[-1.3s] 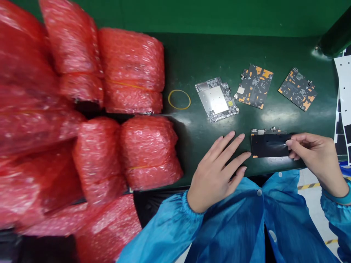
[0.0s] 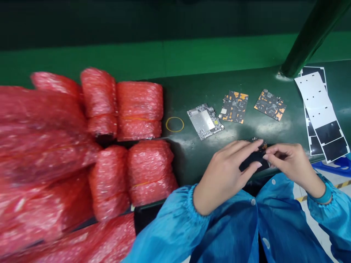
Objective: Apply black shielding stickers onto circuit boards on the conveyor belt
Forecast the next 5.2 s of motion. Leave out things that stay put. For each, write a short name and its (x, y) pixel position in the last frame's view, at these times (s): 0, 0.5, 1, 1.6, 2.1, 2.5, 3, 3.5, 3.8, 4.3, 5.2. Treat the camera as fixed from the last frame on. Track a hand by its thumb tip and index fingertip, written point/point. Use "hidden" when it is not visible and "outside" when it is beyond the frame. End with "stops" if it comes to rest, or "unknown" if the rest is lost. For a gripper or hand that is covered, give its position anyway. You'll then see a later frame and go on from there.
black circuit board with orange pads: (260, 150) (246, 157) (246, 157) (257, 151) (253, 157) stops
black shielding sticker: (254, 160) (260, 138) (265, 141) (286, 137) (268, 149) (254, 152) (259, 154) (251, 158) (252, 160) (252, 160) (249, 158)
left hand: (256, 160)/(264, 141) (255, 134)/(248, 120) (262, 141)/(257, 128) (247, 171)/(259, 156) (249, 163)/(249, 140) (239, 152)/(240, 151) (225, 169)/(230, 159) (224, 170)/(228, 157) stops
right hand: (262, 154)/(263, 158) (270, 152)/(265, 147) (281, 144)/(281, 147) (299, 143)/(301, 143) (281, 150)/(283, 152) (270, 148)/(269, 141) (267, 148)/(270, 154) (260, 151)/(264, 159) (259, 152)/(264, 158) (258, 153)/(263, 158) (258, 152)/(261, 159)

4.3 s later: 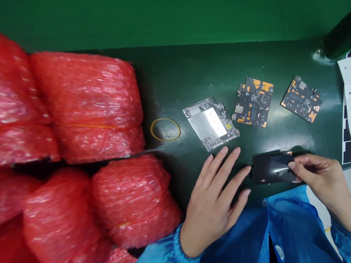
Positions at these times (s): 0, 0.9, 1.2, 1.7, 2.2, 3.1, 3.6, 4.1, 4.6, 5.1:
black circuit board with orange pads: (273, 168) (273, 168) (273, 168) (273, 168) (273, 168) (300, 168) outside outside hidden hidden
black shielding sticker: (274, 168) (273, 165) (276, 165) (276, 163) (283, 166) outside hidden hidden hidden hidden
white sticker backing sheet: (347, 91) (347, 91) (347, 91) (347, 91) (347, 91) (347, 91) (347, 91) (347, 91) (347, 91) outside
left hand: (243, 186)/(249, 171) (243, 187)/(250, 170) (261, 197)/(267, 171) (264, 199)/(266, 170) (258, 196)/(263, 169) (273, 159)/(281, 138) outside (248, 8)/outside (341, 125)/outside (345, 124)/outside
right hand: (286, 164)/(290, 168) (286, 162)/(289, 170) (285, 163)/(288, 171) (296, 161)/(295, 167) (264, 190)/(268, 156) (284, 170)/(297, 147) (317, 148)/(312, 137) (319, 155)/(313, 148) outside outside

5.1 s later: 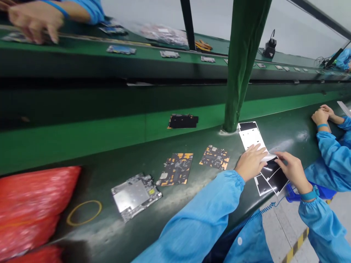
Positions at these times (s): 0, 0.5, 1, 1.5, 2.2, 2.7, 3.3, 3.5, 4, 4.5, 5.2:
black circuit board with orange pads: (214, 158) (214, 158) (214, 158) (214, 158) (214, 158) (221, 159) (228, 160) (222, 193) (214, 209) (212, 214) (212, 214)
black shielding sticker: (270, 167) (269, 168) (270, 168) (270, 168) (276, 181) (217, 174) (235, 168) (228, 182) (212, 201) (198, 211) (207, 210)
left hand: (266, 163)/(270, 154) (266, 163)/(268, 155) (267, 163)/(269, 156) (268, 162)/(270, 155) (266, 156)/(271, 152) (213, 164)/(212, 158) (231, 171)/(232, 156) (205, 214)/(228, 192) (204, 226)/(199, 190) (189, 212)/(189, 220) (180, 248)/(188, 227)
right hand: (277, 159)/(273, 154) (277, 160)/(275, 159) (277, 160)/(276, 161) (279, 159)/(278, 161) (283, 181)/(278, 184) (229, 173)/(232, 164) (246, 170)/(250, 170) (240, 178)/(244, 177) (225, 189)/(232, 189) (214, 199)/(219, 193) (222, 199)/(228, 202)

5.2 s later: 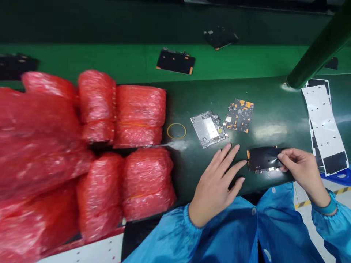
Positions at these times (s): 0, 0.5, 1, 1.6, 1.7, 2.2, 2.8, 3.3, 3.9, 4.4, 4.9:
left hand: (240, 175)/(246, 163) (239, 176)/(246, 166) (239, 177)/(246, 166) (238, 177)/(245, 165) (239, 177)/(245, 166) (238, 177)/(245, 166) (239, 176)/(245, 165) (240, 176)/(245, 166) (240, 175)/(245, 166) (239, 176)/(245, 167) (244, 183)/(253, 165)

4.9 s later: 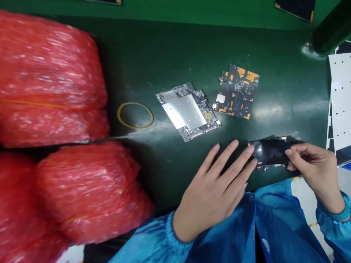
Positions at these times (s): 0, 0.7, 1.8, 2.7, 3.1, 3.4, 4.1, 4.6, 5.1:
white sticker backing sheet: (341, 106) (341, 106) (341, 106) (341, 106) (341, 106) (327, 112) (330, 112) (330, 112) (329, 109)
left hand: (245, 182)/(256, 161) (250, 185)/(259, 162) (248, 180)/(260, 161) outside (275, 57)/(287, 37) (331, 139)/(343, 120) (335, 140)/(339, 137) stops
right hand: (284, 149)/(286, 154) (284, 149)/(284, 157) (273, 166)/(285, 138) (293, 139)/(286, 128) outside/(342, 130) (348, 133)/(343, 125) outside/(345, 141) outside/(346, 144) outside/(345, 140)

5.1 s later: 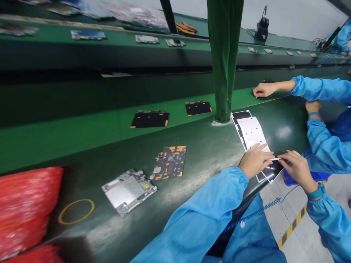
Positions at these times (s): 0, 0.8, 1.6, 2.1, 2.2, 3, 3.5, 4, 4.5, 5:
circuit board with silver shield: (129, 191) (129, 191) (129, 191) (127, 221) (147, 226) (192, 212) (193, 206) (197, 209) (189, 212) (190, 213)
black shielding sticker: (274, 169) (283, 191) (218, 193) (221, 186) (220, 187) (214, 190) (225, 179) (208, 196) (199, 209) (190, 211)
left hand: (272, 161)/(276, 158) (268, 154)/(274, 151) (209, 194)/(215, 180) (155, 215)/(141, 204) (158, 229)/(157, 211) (187, 228)/(182, 199) (176, 204)/(186, 197) (192, 221)/(188, 192) (180, 231)/(178, 203) (176, 219)/(180, 205)
right hand: (279, 160)/(276, 159) (295, 196)/(292, 199) (235, 182)/(239, 182) (231, 178)/(237, 179) (231, 179)/(236, 180) (225, 180)/(233, 180) (234, 173)/(242, 172) (222, 185)/(228, 185) (214, 194)/(220, 196) (213, 196)/(215, 187)

